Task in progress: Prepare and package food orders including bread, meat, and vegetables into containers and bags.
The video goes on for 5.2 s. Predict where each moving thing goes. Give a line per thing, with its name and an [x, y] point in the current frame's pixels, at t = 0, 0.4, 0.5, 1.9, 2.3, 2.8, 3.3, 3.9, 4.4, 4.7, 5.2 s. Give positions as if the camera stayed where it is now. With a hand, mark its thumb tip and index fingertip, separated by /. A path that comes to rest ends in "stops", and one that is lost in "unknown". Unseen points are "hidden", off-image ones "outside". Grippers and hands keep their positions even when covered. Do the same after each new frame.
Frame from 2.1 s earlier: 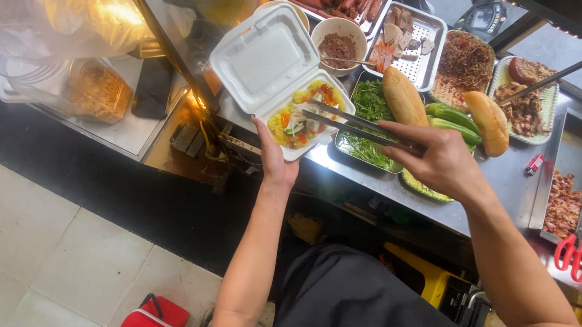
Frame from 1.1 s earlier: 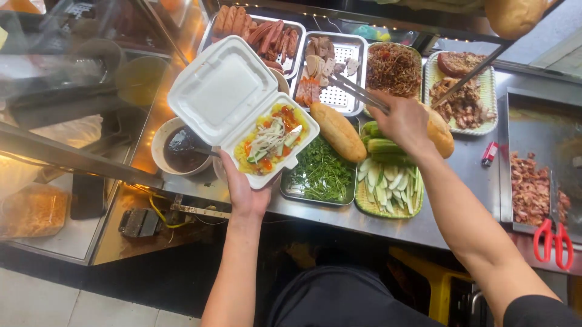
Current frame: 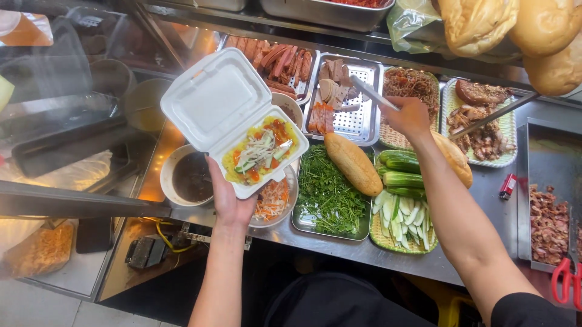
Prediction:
white foam clamshell box: [235, 124] [237, 120] [233, 118] [169, 152] [298, 168] [503, 234] [521, 228] stops
metal tongs: [376, 96] [362, 87] [371, 88] [287, 91] [402, 151] outside outside outside outside stops
red-handled scissors: [571, 262] [571, 262] [571, 262] [571, 262] [571, 262] [571, 262] [571, 262] [571, 262] outside [578, 303] [525, 297]
piece of red sausage: hidden hidden hidden hidden [353, 124] outside [542, 250] [505, 242] [510, 241] [503, 233] [489, 240]
left hand: [206, 157]/[233, 137] [208, 154]/[234, 133] [206, 153]/[233, 132] [160, 187]/[191, 161] [253, 194]/[281, 179] [440, 231]/[452, 232] [457, 230]/[441, 230] [495, 230]/[484, 227] [497, 231]/[489, 225] [490, 227]/[483, 222] [476, 234]/[471, 230]
right hand: [380, 105]/[383, 98] [364, 99]/[368, 87] [376, 99]/[379, 89] [303, 97]/[295, 86] [419, 175]/[422, 152] outside outside outside [560, 273]/outside [575, 320]/[555, 298] [527, 311]/[496, 303]

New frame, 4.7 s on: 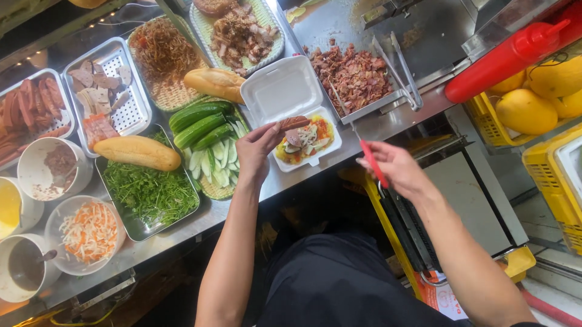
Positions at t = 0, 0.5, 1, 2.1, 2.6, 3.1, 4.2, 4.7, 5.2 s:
white foam clamshell box: [291, 114] [291, 114] [291, 114] [282, 99] [242, 104] [226, 89] [224, 103] [226, 97] [244, 86]
metal tongs: [398, 73] [398, 73] [398, 73] [398, 73] [398, 73] [402, 41] [305, 34] [312, 84] [348, 78]
red-handled scissors: [362, 144] [333, 165] [329, 175] [329, 103] [323, 111] [326, 119] stops
piece of red sausage: [293, 124] [299, 132] [298, 141] hidden hidden hidden hidden hidden hidden
piece of roast pork: hidden hidden hidden hidden hidden hidden [270, 25] [255, 76] [299, 87]
left hand: [275, 128]/[277, 123] [281, 137]/[284, 133] [294, 137]/[291, 135] [255, 128]/[270, 125] [217, 129]/[242, 117] [210, 126]/[224, 107] [208, 140]/[228, 117] [212, 135]/[231, 112] [226, 124]/[248, 102]
right hand: [367, 159]/[360, 146] [338, 175]/[328, 180] [331, 181]/[323, 191] [326, 120]/[327, 108] [323, 129]/[340, 108] [403, 63]/[415, 58] [318, 43]/[317, 27] [347, 89]/[335, 76] [373, 98]/[367, 68]

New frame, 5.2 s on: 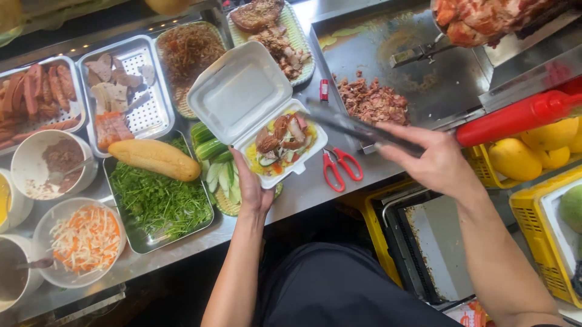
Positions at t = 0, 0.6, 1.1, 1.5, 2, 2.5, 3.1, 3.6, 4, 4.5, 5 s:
white foam clamshell box: [257, 116] [290, 109] [294, 110] [300, 109] [304, 109] [265, 127] [182, 149] [186, 152] [59, 211] outside outside
metal tongs: [366, 132] [406, 100] [419, 105] [420, 120] [421, 134] [360, 179] [238, 246] [217, 245] outside outside outside
portion of chopped grilled meat: hidden [364, 83] [366, 85] [367, 99] [338, 126] [194, 185] stops
left hand: [232, 150]/[256, 131] [264, 137]/[287, 124] [267, 135]/[290, 123] [272, 134]/[295, 122] [273, 135]/[298, 121] [232, 166]/[262, 146] [149, 194]/[185, 162] [145, 198]/[184, 167] [8, 266]/[62, 216] outside outside
right hand: [384, 152]/[381, 123] [402, 114]/[406, 100] [416, 121]/[418, 104] [419, 136]/[420, 122] [422, 154]/[417, 128] [375, 172]/[366, 142] [321, 214]/[311, 185] [307, 218]/[299, 188] [160, 165]/[138, 118] outside outside

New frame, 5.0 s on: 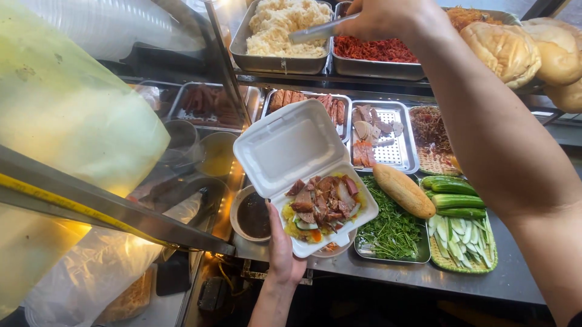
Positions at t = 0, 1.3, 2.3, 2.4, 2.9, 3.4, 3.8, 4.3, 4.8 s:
white foam clamshell box: [306, 179] [320, 134] [288, 146] [289, 144] [315, 127] [318, 136] [347, 139] [453, 168] outside
metal tongs: [329, 29] [446, 175] outside [346, 19] [430, 133] [408, 199] [460, 184] outside outside
clump of pale pork floss: hidden hidden outside [293, 21] [327, 117] [330, 171] outside stops
left hand: [268, 204]/[297, 184] [286, 162]/[312, 147] [257, 173]/[279, 153] [260, 173]/[282, 153] [284, 153]/[311, 138] [303, 158]/[322, 143] [319, 168]/[341, 158] [428, 197]/[442, 182] outside/[558, 224]
right hand: [337, 30]/[346, 20] [471, 205]/[468, 173] [352, 3]/[363, 1] [356, 12]/[359, 2] [467, 146]/[464, 119] [440, 223]/[437, 191] [481, 217]/[487, 185] outside outside

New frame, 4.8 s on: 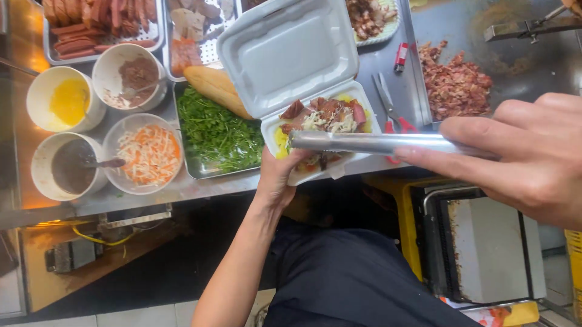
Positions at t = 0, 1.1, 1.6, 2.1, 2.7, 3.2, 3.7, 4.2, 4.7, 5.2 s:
white foam clamshell box: [301, 91] [241, 118] [59, 226] [52, 251] [46, 254] outside outside outside outside outside
metal tongs: [391, 144] [408, 88] stops
sauce ladle with brown handle: [98, 164] [98, 164] [75, 147] [14, 169] outside outside outside outside outside outside
left hand: [309, 149]/[299, 116] [211, 164]/[243, 134] [54, 275]/[78, 233] [42, 299]/[67, 256] [49, 301]/[68, 258] [14, 294]/[22, 249] outside/[10, 288] outside/[2, 277] outside/[10, 281] outside
right hand: [480, 172]/[404, 146] [408, 72]/[416, 57] [113, 133]/[118, 118] [71, 139]/[74, 130] [49, 105]/[58, 104] [10, 149]/[29, 151] [9, 111]/[28, 115] [28, 193]/[21, 183] outside [42, 144]/[40, 131]

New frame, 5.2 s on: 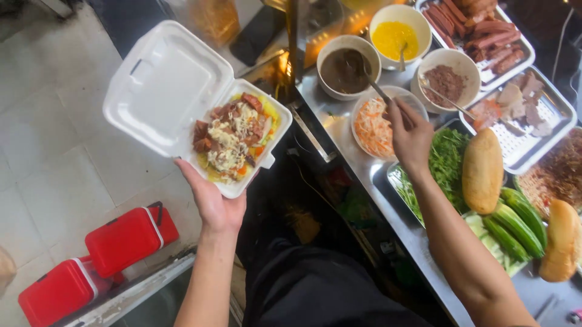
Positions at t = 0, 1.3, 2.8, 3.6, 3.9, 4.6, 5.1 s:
white foam clamshell box: [200, 113] [148, 38] [264, 157] outside outside outside outside
sauce ladle with brown handle: [379, 92] hidden [396, 174] [396, 174] [396, 174] [396, 174] hidden
left hand: [175, 159]/[202, 125] [117, 71]/[157, 63] [198, 138]/[258, 163] outside outside outside outside
right hand: [393, 108]/[397, 97] [268, 60]/[262, 57] [308, 143]/[308, 129] outside outside outside outside

